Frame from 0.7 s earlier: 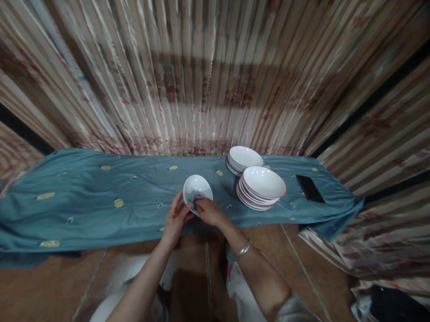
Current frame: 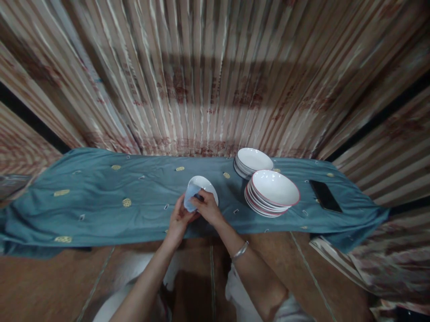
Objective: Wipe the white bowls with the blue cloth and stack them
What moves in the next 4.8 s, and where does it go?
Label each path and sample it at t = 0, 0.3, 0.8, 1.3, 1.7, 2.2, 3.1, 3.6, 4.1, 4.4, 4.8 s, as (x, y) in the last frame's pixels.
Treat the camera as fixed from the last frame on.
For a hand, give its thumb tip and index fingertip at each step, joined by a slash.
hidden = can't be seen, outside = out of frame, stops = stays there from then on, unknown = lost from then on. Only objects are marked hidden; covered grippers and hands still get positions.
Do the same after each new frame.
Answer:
light blue cloth: (191, 197) (195, 217) (202, 202) (193, 209) (206, 218) (211, 194) (195, 212) (199, 200) (197, 212) (202, 205) (193, 196)
left hand: (195, 208)/(187, 193) (186, 204)/(184, 196) (192, 205)/(186, 194) stops
right hand: (190, 198)/(187, 196) (194, 217)/(188, 217) (206, 204)/(200, 204) (193, 213)/(186, 212) (208, 220)/(202, 222) (216, 193)/(211, 194) (196, 215)/(193, 216) (200, 199)/(197, 193) (199, 216)/(195, 215) (206, 208)/(202, 209) (194, 201)/(189, 193)

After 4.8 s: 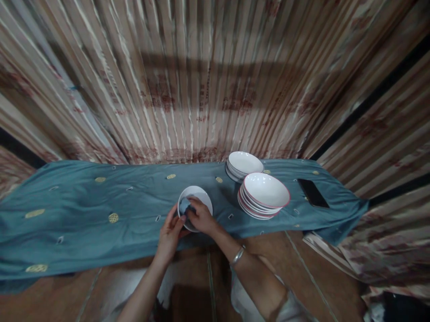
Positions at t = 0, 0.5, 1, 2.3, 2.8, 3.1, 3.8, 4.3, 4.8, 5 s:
light blue cloth: (186, 206) (194, 221) (191, 220) (190, 220) (198, 198) (201, 210) (191, 219) (192, 210) (191, 218) (191, 213)
right hand: (187, 211)/(181, 203) (197, 224)/(194, 226) (197, 221)/(193, 224) (189, 218)/(182, 221) (201, 205)/(196, 195) (209, 210)/(205, 207) (190, 220)/(182, 218) (196, 217)/(191, 205) (193, 223)/(186, 223) (190, 217)/(182, 210)

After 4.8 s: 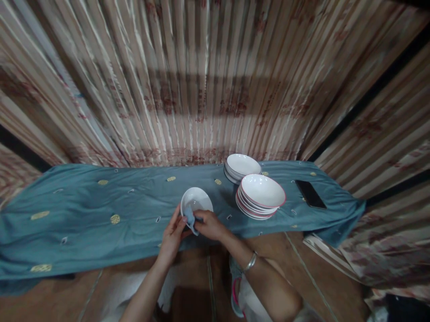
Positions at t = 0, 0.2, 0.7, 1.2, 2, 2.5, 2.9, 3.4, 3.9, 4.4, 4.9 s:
small white bowl with red pattern: (196, 207) (197, 208) (197, 210) (196, 208) (191, 206) (186, 209) (182, 205) (183, 203) (179, 206) stops
light blue cloth: (190, 218) (190, 213) (195, 195) (199, 211) (195, 214) (213, 199) (211, 197) (173, 207) (188, 191) (188, 195) (185, 191)
left hand: (187, 216)/(180, 205) (187, 216)/(181, 205) (189, 218)/(182, 205) (187, 217)/(181, 204) (180, 212)/(178, 205) (179, 222)/(169, 207) (191, 220)/(193, 219) (171, 206)/(174, 202) (166, 204)/(172, 205) (172, 207)/(177, 210) (170, 206)/(177, 208)
right hand: (192, 223)/(185, 223) (189, 217)/(181, 210) (200, 200)/(194, 189) (206, 214)/(200, 208) (197, 214)/(191, 216) (214, 195)/(210, 193) (211, 192)/(208, 191) (175, 219)/(167, 203) (191, 196)/(186, 186) (189, 207)/(181, 195) (191, 194)/(189, 182)

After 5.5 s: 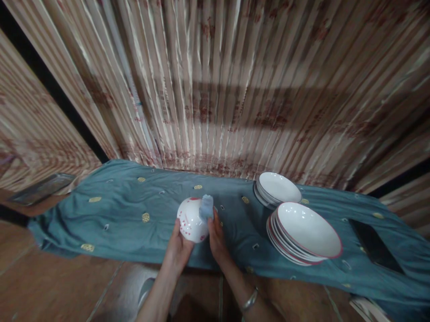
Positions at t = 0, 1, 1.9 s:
small white bowl with red pattern: (193, 220) (201, 213) (201, 218)
light blue cloth: (206, 207) (195, 222) (197, 215)
left hand: (181, 220)/(185, 213) (187, 219)/(190, 216) (195, 223)/(198, 218)
right hand: (211, 218)/(211, 207) (190, 241)/(185, 225) (199, 229)/(194, 210)

